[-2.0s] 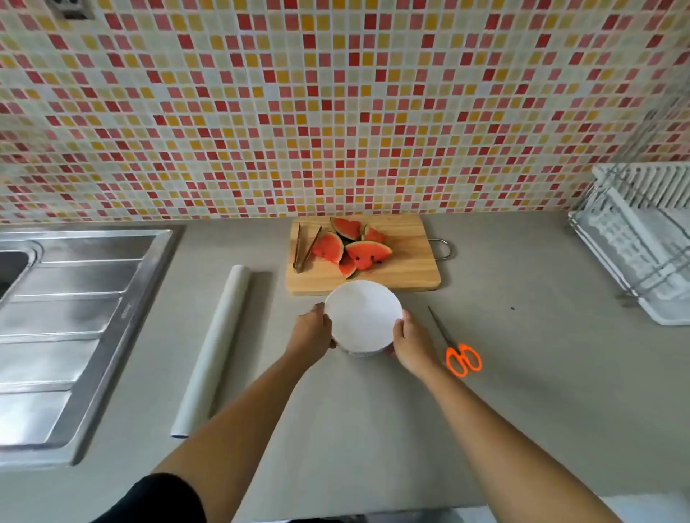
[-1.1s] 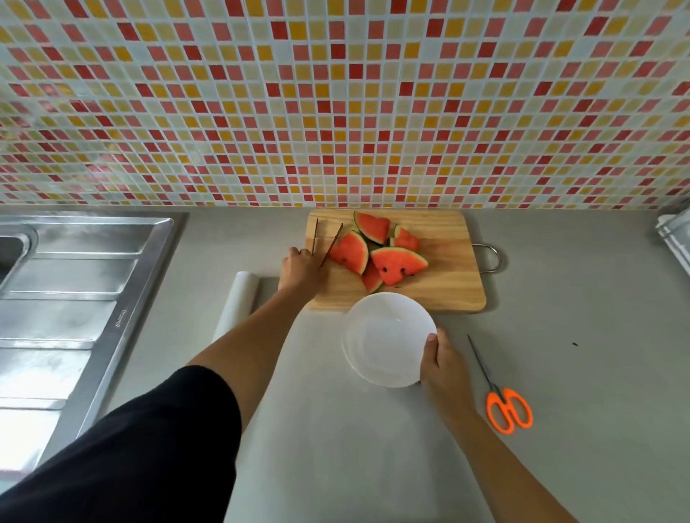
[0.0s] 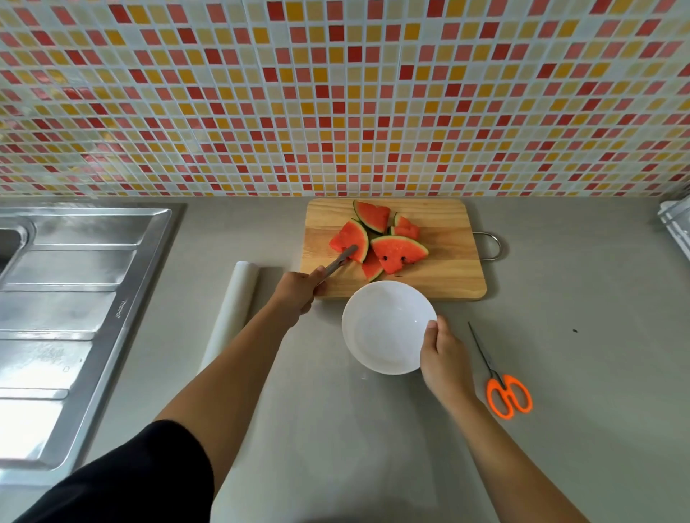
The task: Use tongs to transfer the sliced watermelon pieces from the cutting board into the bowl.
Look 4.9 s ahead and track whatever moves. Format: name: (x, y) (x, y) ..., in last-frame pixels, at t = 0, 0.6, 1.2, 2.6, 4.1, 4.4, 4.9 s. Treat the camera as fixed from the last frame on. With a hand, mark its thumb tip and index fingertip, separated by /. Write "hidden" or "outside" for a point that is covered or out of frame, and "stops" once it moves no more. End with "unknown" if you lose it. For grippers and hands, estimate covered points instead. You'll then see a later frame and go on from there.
metal tongs: (335, 263) (330, 259) (350, 323) (353, 246) (354, 284) (372, 321) (366, 298)
watermelon wedge: (350, 239) (350, 240) (388, 328) (402, 354) stops
large seeded watermelon slice: (398, 251) (398, 251) (398, 251) (398, 251) (392, 291) (404, 328) (404, 327)
left hand: (323, 266)/(325, 289) (313, 261)/(315, 281) (331, 308)/(319, 325) (334, 245)/(333, 260) (329, 277)/(328, 295) (355, 307)/(346, 325) (347, 283)/(329, 297)
right hand: (431, 322)/(427, 315) (431, 322)/(426, 320) (437, 320)/(425, 337) (444, 325)/(434, 342) stops

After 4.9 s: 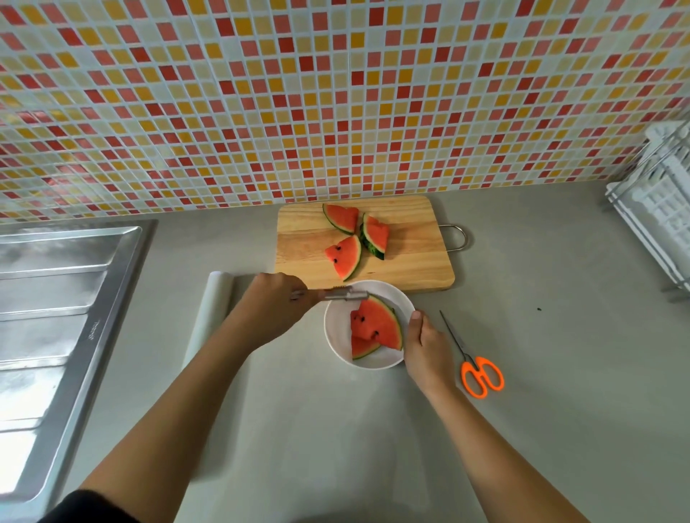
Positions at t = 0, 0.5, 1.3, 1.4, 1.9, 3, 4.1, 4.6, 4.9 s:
white bowl: (370, 325) (370, 325) (370, 325) (370, 325) (370, 325) (369, 324) (369, 323) (371, 323) (385, 331)
metal tongs: (336, 294) (310, 282) (321, 275) (320, 276) (317, 260) (334, 268) (330, 316) (329, 263) (358, 259)
seeded watermelon slice: (344, 257) (344, 257) (344, 257) (340, 249) (333, 243) (367, 263) (363, 326) (382, 326) (382, 326)
left hand: (317, 282)/(300, 297) (304, 297)/(287, 291) (315, 289)/(301, 291) (314, 286)/(303, 291) (299, 278)/(300, 297) (317, 270)/(309, 287) (316, 307)/(297, 326) (318, 266)/(303, 283) (341, 258)/(340, 279)
right hand: (416, 313)/(408, 332) (416, 314)/(409, 331) (417, 315)/(409, 332) (417, 314)/(409, 333) (416, 314)/(409, 331) (414, 311)/(407, 331) (415, 312)/(407, 332) (418, 312)/(410, 332) (428, 316)/(423, 336)

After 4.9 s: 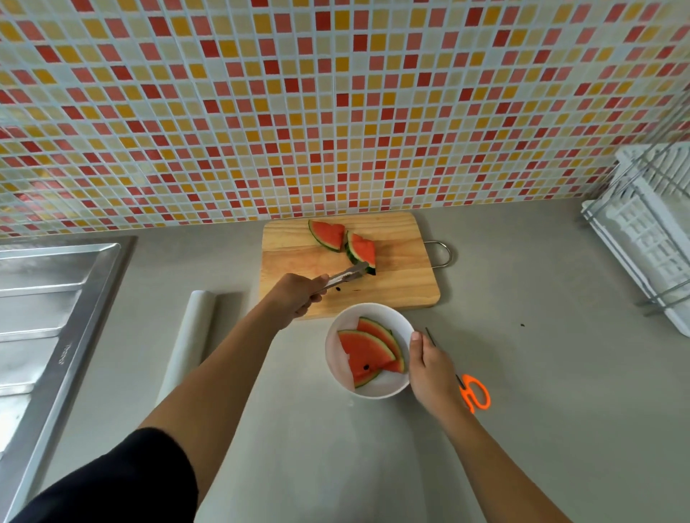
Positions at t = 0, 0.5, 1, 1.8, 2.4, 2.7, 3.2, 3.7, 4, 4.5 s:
metal tongs: (344, 277) (344, 272) (340, 339) (299, 269) (300, 263) (302, 253) (306, 247) (307, 248) (296, 260) (290, 262)
thick dark-rind watermelon wedge: (361, 251) (361, 252) (370, 330) (362, 335) stops
triangular watermelon slice: (328, 234) (328, 234) (328, 234) (328, 234) (328, 234) (328, 234) (327, 227) (325, 228) (314, 241) (321, 252)
left hand: (326, 276)/(325, 297) (327, 270)/(327, 288) (317, 328)/(314, 349) (295, 272)/(281, 283) (296, 270)/(282, 279) (298, 259)/(285, 262) (303, 254)/(292, 254) (300, 256)/(291, 255) (289, 268)/(281, 275) (284, 269)/(277, 276)

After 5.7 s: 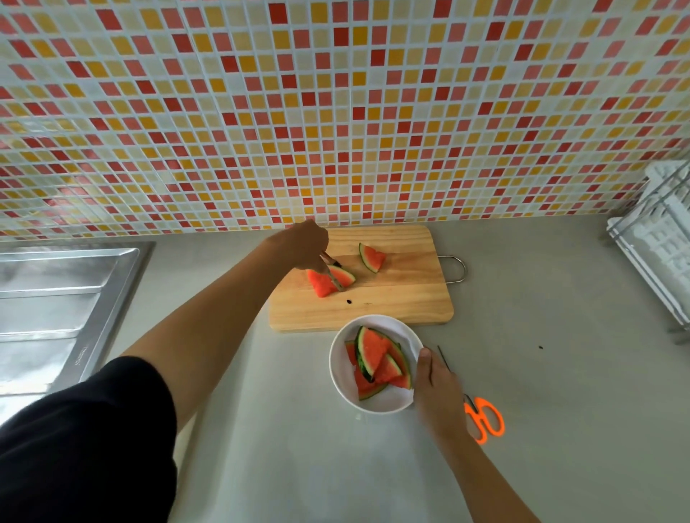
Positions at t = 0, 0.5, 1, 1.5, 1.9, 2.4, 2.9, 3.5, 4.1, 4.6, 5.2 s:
metal tongs: (331, 270) (340, 274) (337, 264) (330, 250) (322, 244) (320, 236) (349, 295) (378, 350) (347, 358) (352, 363) (331, 364)
triangular watermelon slice: (328, 279) (328, 280) (329, 275) (334, 271) (335, 265) (339, 257) (369, 332) (364, 370) (361, 383) (373, 389) (378, 388)
left hand: (328, 266)/(319, 250) (340, 259)/(335, 245) (337, 253)/(316, 247) (325, 245)/(311, 241) (315, 240)/(304, 234) (310, 230)/(303, 229) (337, 283)/(338, 282) (374, 335)/(355, 324) (336, 354)/(346, 341) (347, 363)/(357, 349) (324, 360)/(323, 352)

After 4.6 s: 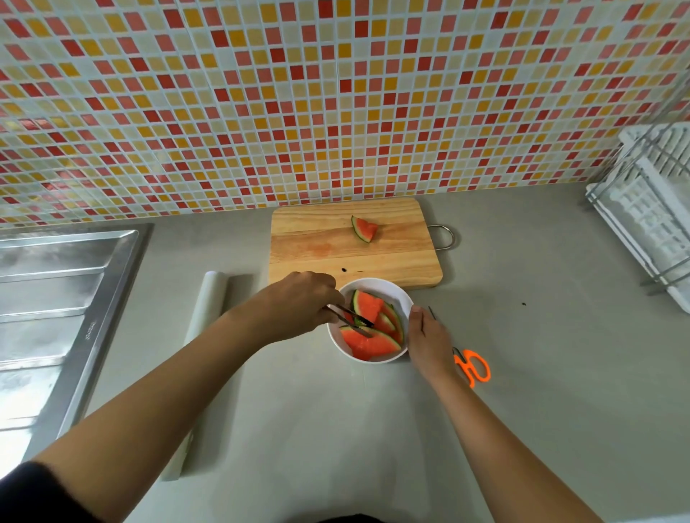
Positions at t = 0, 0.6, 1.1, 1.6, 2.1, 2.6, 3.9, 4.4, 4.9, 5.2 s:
metal tongs: (348, 316) (329, 320) (330, 323) (328, 301) (321, 288) (331, 289) (339, 233) (319, 259) (335, 246) (336, 245)
triangular watermelon slice: (369, 343) (373, 343) (374, 343) (371, 304) stops
small watermelon wedge: (363, 229) (363, 229) (363, 229) (363, 229) (363, 229) (363, 229) (357, 223) (351, 244) stops
left hand: (343, 315)/(352, 305) (322, 315)/(321, 310) (317, 319)/(319, 314) (308, 301)/(309, 307) (307, 287)/(310, 278) (318, 288)/(320, 278) (331, 243)/(325, 234) (312, 269)/(305, 256) (330, 246)/(321, 243) (330, 245)/(324, 244)

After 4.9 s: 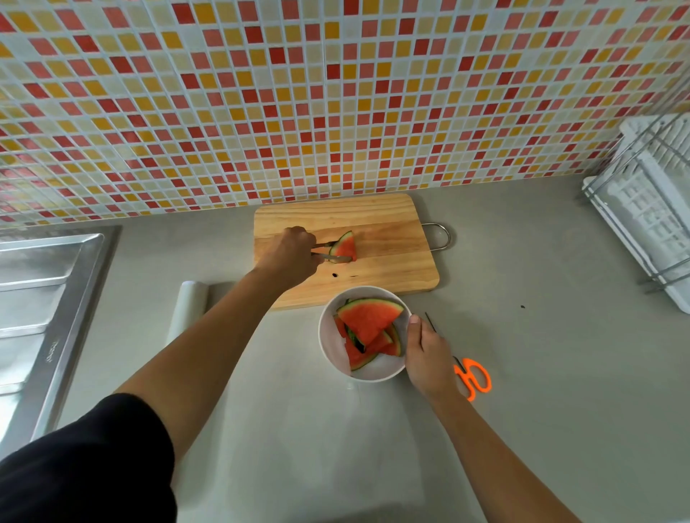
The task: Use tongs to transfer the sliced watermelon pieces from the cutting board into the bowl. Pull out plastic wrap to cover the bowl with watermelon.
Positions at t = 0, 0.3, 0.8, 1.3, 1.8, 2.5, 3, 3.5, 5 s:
white bowl: (365, 333) (369, 332) (367, 332) (367, 333) (367, 333) (364, 333) (365, 333) (364, 338) (354, 372)
metal tongs: (327, 251) (327, 250) (319, 249) (317, 248) (331, 357) (286, 263) (289, 237) (289, 251) (289, 251)
small watermelon wedge: (344, 247) (346, 245) (336, 247) (340, 243) (364, 355) (374, 366) stops
left hand: (321, 251)/(310, 246) (320, 249)/(314, 248) (311, 246)/(303, 244) (298, 254)/(300, 253) (305, 361)/(319, 338) (282, 272)/(271, 266) (291, 250)/(275, 253) (310, 303)/(315, 337) (142, 370)/(140, 364)
right hand: (415, 318)/(410, 341) (415, 317)/(411, 342) (414, 317)/(409, 342) (414, 317)/(408, 341) (415, 316)/(410, 343) (411, 314)/(407, 341) (411, 316)/(404, 337) (410, 320)/(404, 344) (219, 418)/(233, 398)

